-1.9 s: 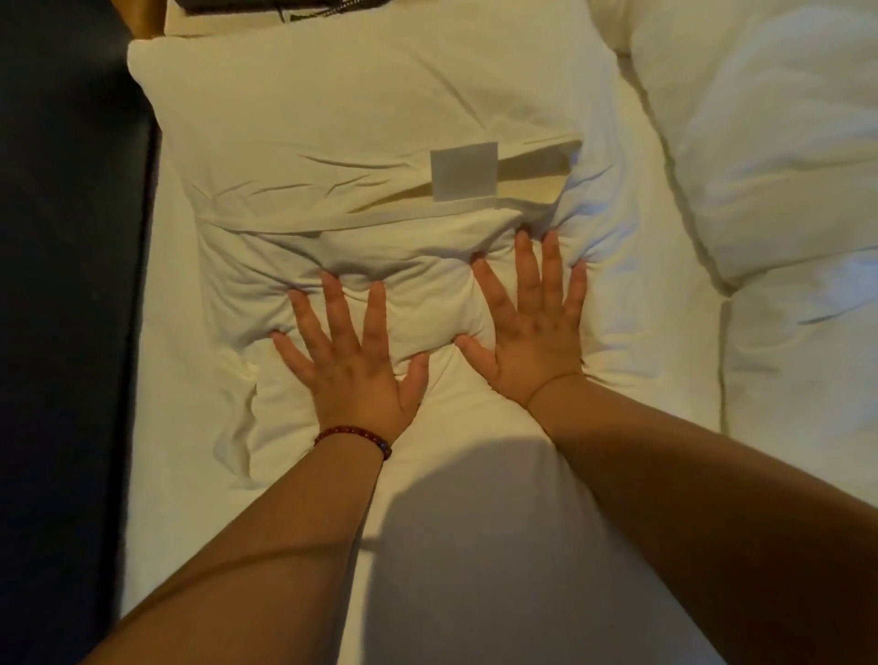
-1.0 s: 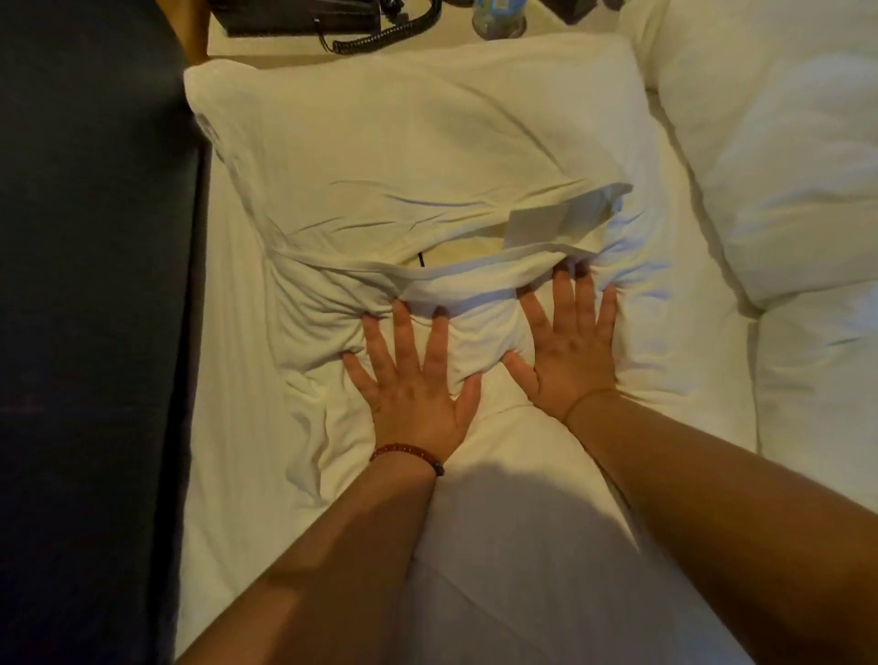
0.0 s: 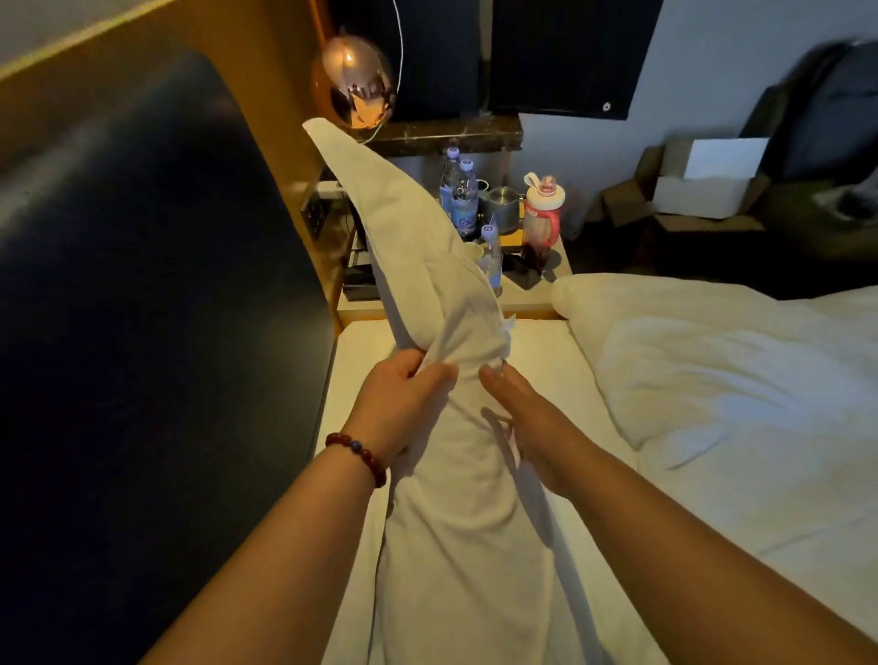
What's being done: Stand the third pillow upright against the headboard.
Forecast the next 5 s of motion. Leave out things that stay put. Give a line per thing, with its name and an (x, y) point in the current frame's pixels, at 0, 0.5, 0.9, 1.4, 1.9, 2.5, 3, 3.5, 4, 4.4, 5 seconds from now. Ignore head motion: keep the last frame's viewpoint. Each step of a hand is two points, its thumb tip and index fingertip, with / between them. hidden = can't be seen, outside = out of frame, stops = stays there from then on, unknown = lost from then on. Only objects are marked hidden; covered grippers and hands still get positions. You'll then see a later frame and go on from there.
white pillow (thin, floppy): (460, 398) (610, 423) (587, 398) (538, 342) (467, 389) (401, 475) (380, 449) (383, 450) (366, 460) (370, 456) (366, 463)
left hand: (453, 363)/(452, 384) (565, 390)/(581, 386) (480, 380)/(464, 371) (379, 293)/(370, 320) (308, 427)/(284, 433) (318, 534)/(242, 569) (285, 351)/(189, 274) (279, 287)/(189, 320) (338, 402)/(264, 372) (349, 409)/(281, 383) (335, 418)/(254, 384)
right hand: (473, 361)/(476, 356) (605, 356)/(641, 349) (639, 349)/(647, 319) (669, 250)/(656, 229) (509, 243)/(498, 217) (415, 328)/(410, 289) (433, 480)/(386, 419) (434, 511)/(384, 441) (403, 510)/(381, 467) (471, 492)/(506, 441) (485, 446)/(534, 407)

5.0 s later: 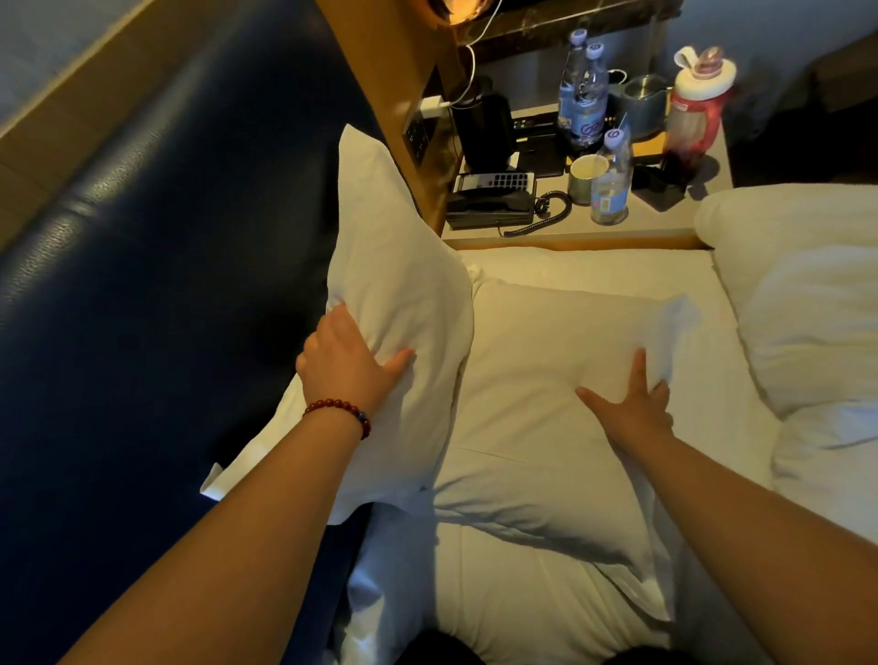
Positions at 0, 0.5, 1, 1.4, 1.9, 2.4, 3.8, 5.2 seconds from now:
white pillow (thin, floppy): (446, 391) (474, 349) (459, 396) (456, 408) (453, 415) (449, 426) (424, 435) (480, 378)
left hand: (413, 346)/(344, 309) (490, 414)/(478, 354) (544, 497)/(535, 441) (495, 540)/(481, 511) (467, 522)/(470, 521) (432, 528)/(437, 528) (329, 534)/(355, 547) (637, 413)/(623, 369)
right hand: (576, 389)/(643, 353) (655, 444)/(650, 479) (652, 518)/(631, 547) (651, 571)/(645, 579) (661, 600)/(658, 599) (578, 580)/(574, 577) (520, 499)/(508, 506) (681, 416)/(670, 431)

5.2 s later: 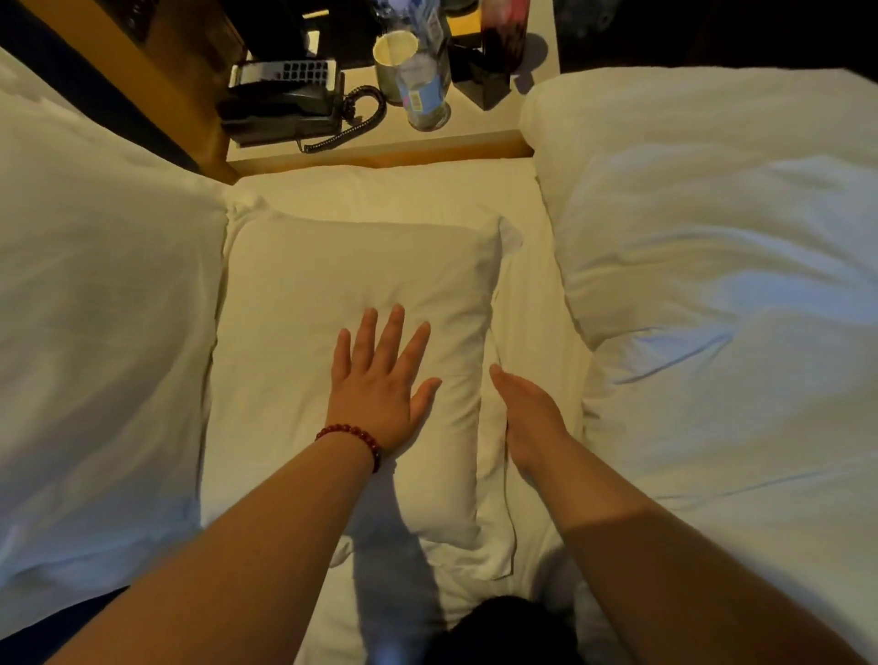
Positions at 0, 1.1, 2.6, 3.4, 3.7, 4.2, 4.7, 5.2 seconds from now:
white pillow (thin, floppy): (226, 363) (244, 330) (240, 330) (299, 373) (210, 312) (204, 325) (196, 367) (190, 402)
left hand: (434, 375)/(420, 321) (432, 309)/(418, 266) (435, 294)/(426, 250) (305, 247)/(270, 222) (272, 369)/(231, 333) (245, 387)/(221, 344) (240, 447)/(226, 395) (261, 504)/(249, 444)
right hand: (492, 365)/(489, 380) (491, 244)/(508, 233) (465, 274)/(476, 236) (468, 263)/(484, 230) (326, 391)/(333, 340) (352, 375)/(367, 329) (413, 451)/(450, 406) (372, 530)/(397, 476)

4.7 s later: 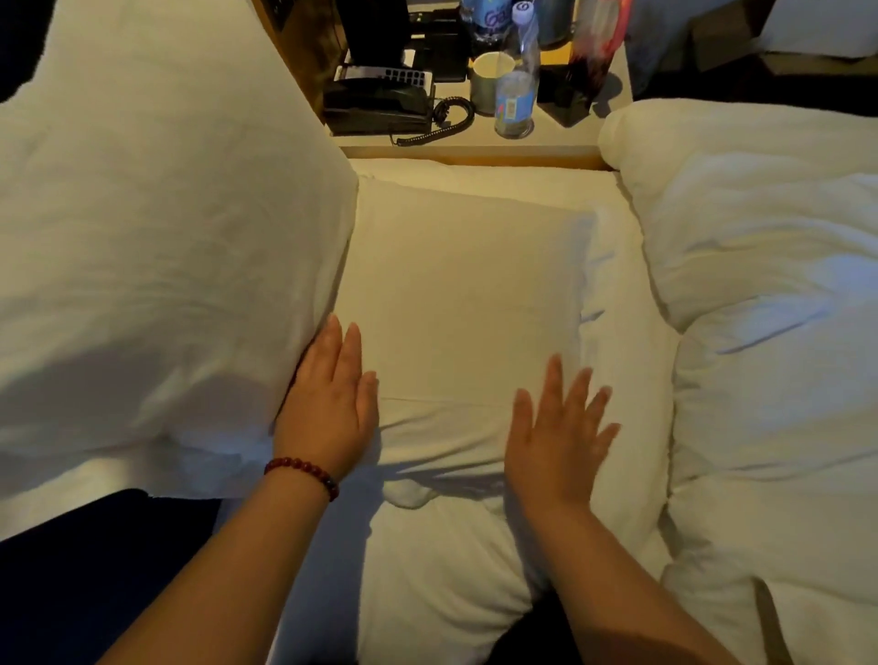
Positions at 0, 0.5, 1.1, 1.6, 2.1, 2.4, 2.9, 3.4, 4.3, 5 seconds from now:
white pillow (thin, floppy): (336, 288) (330, 318) (303, 317) (303, 317) (294, 227) (255, 228) (272, 330) (291, 315) (306, 288) (310, 267)
left hand: (370, 369)/(350, 325) (377, 432)/(369, 374) (312, 482)/(297, 400) (80, 463)/(21, 338) outside outside outside outside (83, 255)/outside (154, 29)/outside
right hand: (529, 395)/(563, 359) (489, 467)/(513, 418) (431, 464)/(445, 395) (301, 362)/(276, 270) (26, 428)/outside outside outside outside (81, 43)/outside (169, 11)/outside

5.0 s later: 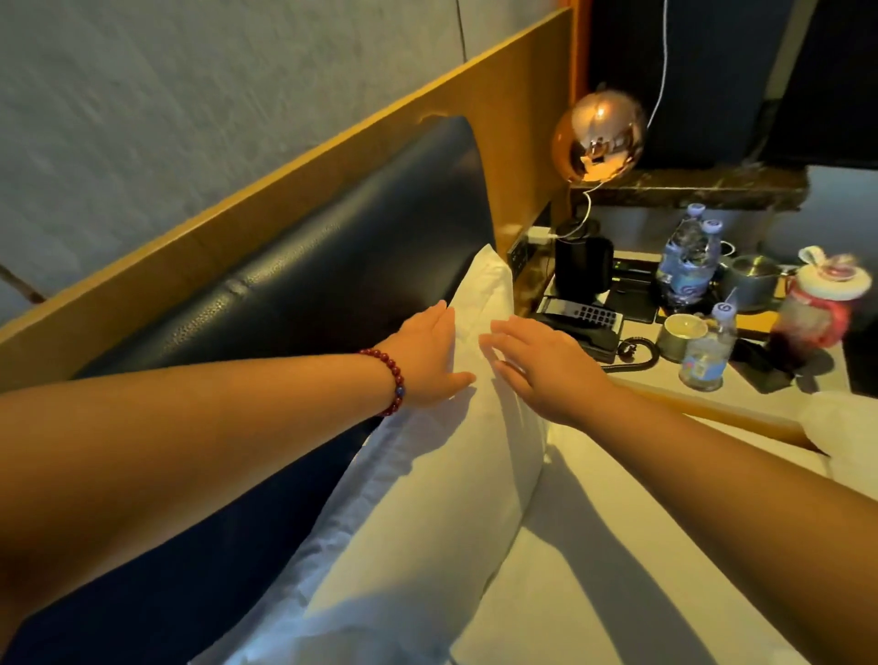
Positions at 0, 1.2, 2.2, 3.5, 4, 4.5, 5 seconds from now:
white pillow (thin, floppy): (514, 514) (529, 486) (512, 533) (499, 548) stops
left hand: (481, 375)/(456, 303) (503, 373)/(480, 308) (506, 385)/(489, 320) outside outside outside unknown
right hand: (490, 363)/(480, 331) (512, 236)/(503, 233) (503, 335)/(511, 312) outside outside outside unknown

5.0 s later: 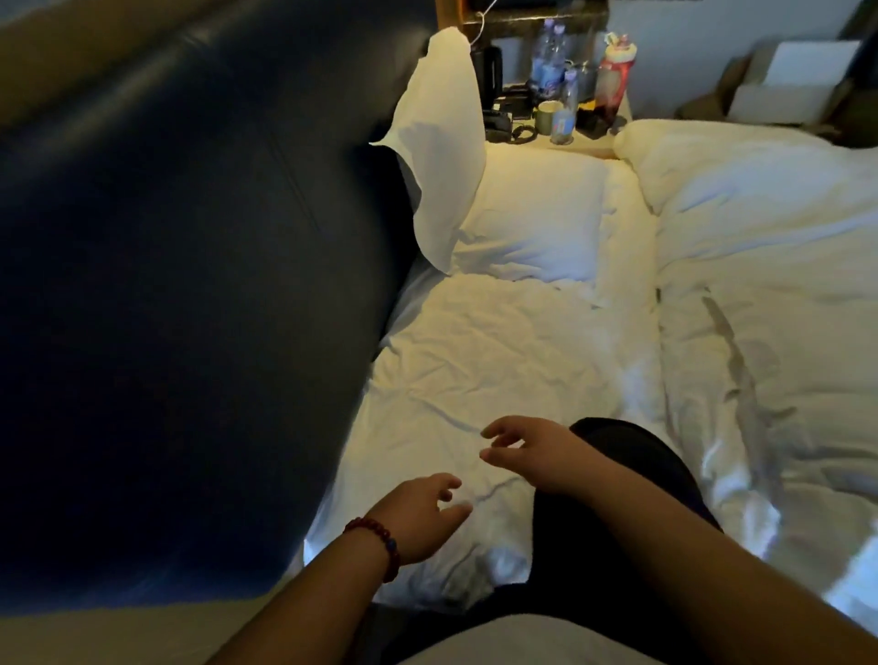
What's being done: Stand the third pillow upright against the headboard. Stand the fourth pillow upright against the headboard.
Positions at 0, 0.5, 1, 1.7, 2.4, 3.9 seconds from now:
left hand: (469, 504)/(460, 478) (451, 613)/(454, 598) (623, 625)/(613, 606) outside outside outside
right hand: (478, 452)/(479, 435) (531, 612)/(537, 572) (719, 628)/(696, 577) outside outside outside

